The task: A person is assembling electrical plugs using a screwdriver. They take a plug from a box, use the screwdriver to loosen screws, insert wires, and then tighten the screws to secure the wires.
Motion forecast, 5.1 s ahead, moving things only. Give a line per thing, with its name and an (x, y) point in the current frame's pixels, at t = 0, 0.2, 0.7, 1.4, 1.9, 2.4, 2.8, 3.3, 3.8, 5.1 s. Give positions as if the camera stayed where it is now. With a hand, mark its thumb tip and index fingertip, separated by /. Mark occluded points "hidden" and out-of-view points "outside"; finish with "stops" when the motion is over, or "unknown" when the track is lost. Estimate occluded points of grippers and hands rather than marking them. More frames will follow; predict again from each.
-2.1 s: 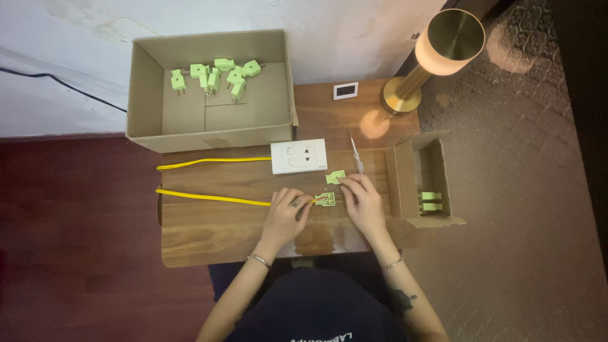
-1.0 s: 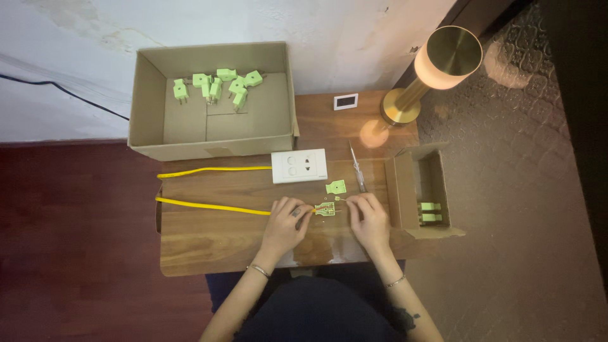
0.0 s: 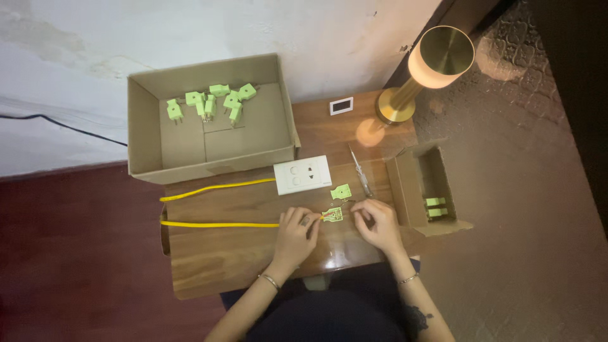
metal plug prong: (343, 216) (343, 216) (344, 216) (351, 203) hidden hidden hidden hidden (348, 204) (346, 209)
left hand: (317, 221)/(319, 219) (317, 222)/(319, 219) (317, 223)/(318, 221) (315, 224)/(319, 218) (314, 223)/(318, 221) (309, 202)/(311, 203) (303, 200)/(305, 200) (309, 209)/(311, 204) (335, 225)/(331, 208) (332, 224)/(329, 212)
right hand: (355, 214)/(352, 211) (351, 221)/(350, 215) (348, 221)/(347, 217) (354, 211)/(356, 209) (341, 223)/(339, 210) (340, 224)/(340, 211) (340, 223)/(339, 210) (340, 223)/(339, 210) (352, 211)/(350, 205) (351, 213)/(350, 212)

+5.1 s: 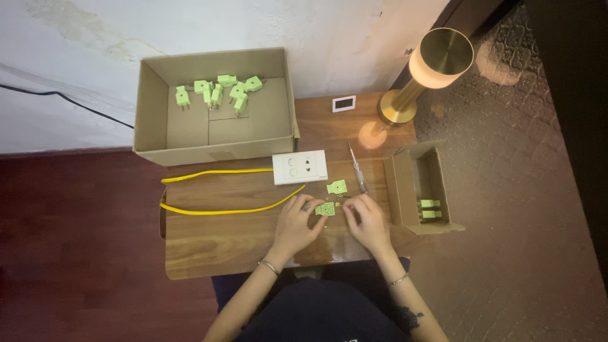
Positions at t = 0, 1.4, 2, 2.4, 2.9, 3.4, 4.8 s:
metal plug prong: (341, 197) (341, 197) (342, 196) (338, 206) stops
right hand: (345, 208)/(344, 207) (340, 210)/(338, 209) (351, 201)/(349, 200) (343, 207)/(341, 206) (339, 209)/(339, 207) (337, 211)/(335, 206) (343, 189)/(345, 181)

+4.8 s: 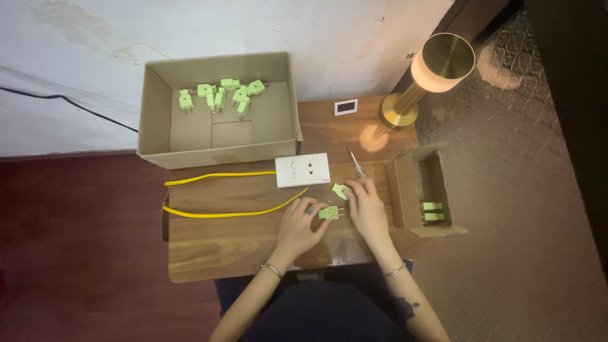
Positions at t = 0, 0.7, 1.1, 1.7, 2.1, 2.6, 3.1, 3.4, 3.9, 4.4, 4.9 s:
green plug cover: (340, 191) (343, 190) (336, 204) (330, 213) (329, 213) (330, 214) (332, 217) stops
left hand: (327, 222)/(327, 209) (329, 222)/(326, 208) (327, 223)/(326, 200) (326, 224)/(327, 203) (327, 223)/(327, 204) (327, 218)/(324, 211) (328, 221)/(327, 213) (325, 225)/(326, 218) (324, 205)/(323, 204) (329, 206)/(325, 203) (332, 214)/(326, 210)
right hand: (346, 192)/(347, 184) (346, 199)/(348, 186) (340, 213)/(338, 197) (333, 221)/(332, 208) (333, 221)/(331, 208) (334, 223)/(332, 210) (337, 221)/(337, 215) (335, 222)/(336, 212) stops

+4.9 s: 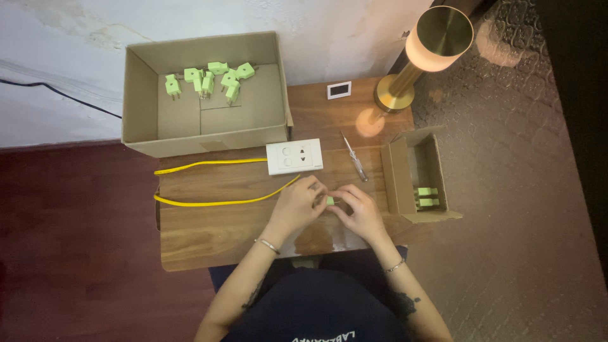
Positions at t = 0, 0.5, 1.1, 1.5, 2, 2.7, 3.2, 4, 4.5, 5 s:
green plug base: (329, 200) (328, 201) (326, 200) (326, 201) (326, 204) (319, 186) stops
green plug cover: (329, 202) (328, 203) (326, 202) (326, 203) (326, 206) (320, 188) (319, 190) (321, 190) (320, 189) (318, 186)
left hand: (326, 200)/(320, 197) (322, 207)/(321, 204) (322, 209)/(322, 202) (321, 212)/(323, 204) (314, 212)/(317, 208) (318, 194)/(316, 187) (317, 197)/(316, 188) (321, 199)/(319, 190) (317, 198)/(317, 189) (316, 196)/(315, 187)
right hand: (329, 207)/(329, 195) (328, 208)/(329, 195) (327, 208)/(328, 195) (328, 208)/(328, 195) (326, 213)/(327, 198) (338, 191)/(335, 188) (337, 191)/(334, 188) (326, 196)/(328, 195) (331, 187)/(337, 184) (357, 174)/(362, 171)

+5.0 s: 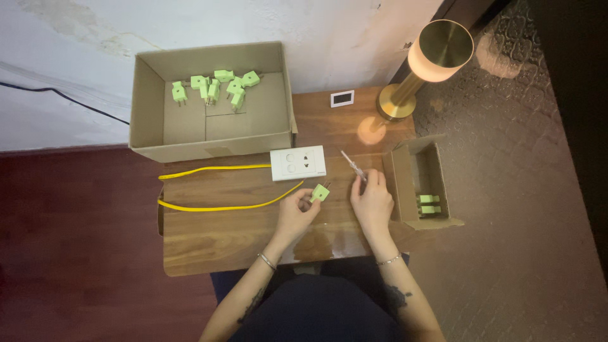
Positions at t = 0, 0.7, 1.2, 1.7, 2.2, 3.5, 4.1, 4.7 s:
clear-handled screwdriver: (356, 168) (340, 207) stops
right hand: (359, 181)/(364, 178) (351, 221)/(349, 216) (350, 219)/(345, 215) (343, 216)/(351, 216) (342, 216)/(339, 207) (347, 216)/(348, 207) (347, 218)/(347, 209) (342, 215)/(347, 206)

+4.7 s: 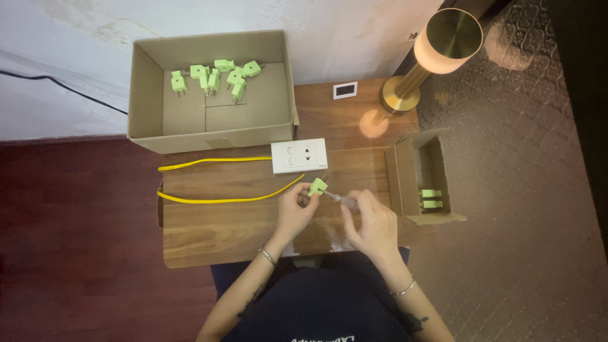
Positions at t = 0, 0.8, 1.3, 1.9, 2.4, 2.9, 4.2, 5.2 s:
right hand: (343, 209)/(348, 200) (348, 210)/(348, 203) (341, 206)/(352, 211) (343, 209)/(350, 211) (345, 212)/(345, 204) (342, 214)/(342, 212) (336, 211)/(340, 210) (338, 203)/(351, 209)

